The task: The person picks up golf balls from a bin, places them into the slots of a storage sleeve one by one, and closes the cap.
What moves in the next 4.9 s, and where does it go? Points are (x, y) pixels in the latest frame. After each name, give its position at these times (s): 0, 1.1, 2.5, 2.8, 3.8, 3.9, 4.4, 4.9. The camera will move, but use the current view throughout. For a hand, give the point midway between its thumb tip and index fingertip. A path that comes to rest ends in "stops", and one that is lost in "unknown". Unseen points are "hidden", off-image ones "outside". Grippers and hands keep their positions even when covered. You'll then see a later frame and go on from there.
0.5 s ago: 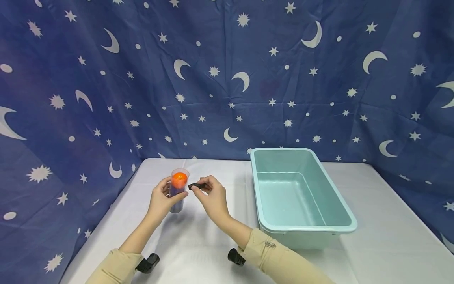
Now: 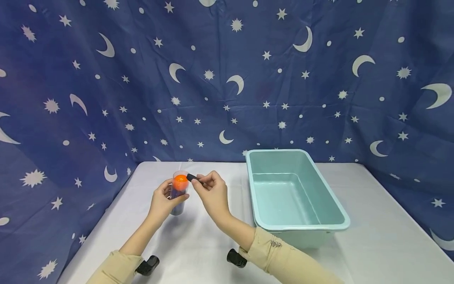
clear golf ball sleeve with an orange ball inside: (179, 193) (204, 186) (220, 181) (221, 182) (215, 195) (214, 195) (211, 194) (206, 198)
round black cap: (194, 178) (213, 160) (232, 171) (233, 172) (221, 178) (220, 178) (210, 177) (204, 183)
left hand: (183, 187) (209, 180) (227, 180) (227, 181) (222, 188) (220, 188) (215, 186) (209, 191)
right hand: (196, 181) (209, 160) (231, 173) (231, 175) (231, 181) (235, 179) (251, 177) (264, 169)

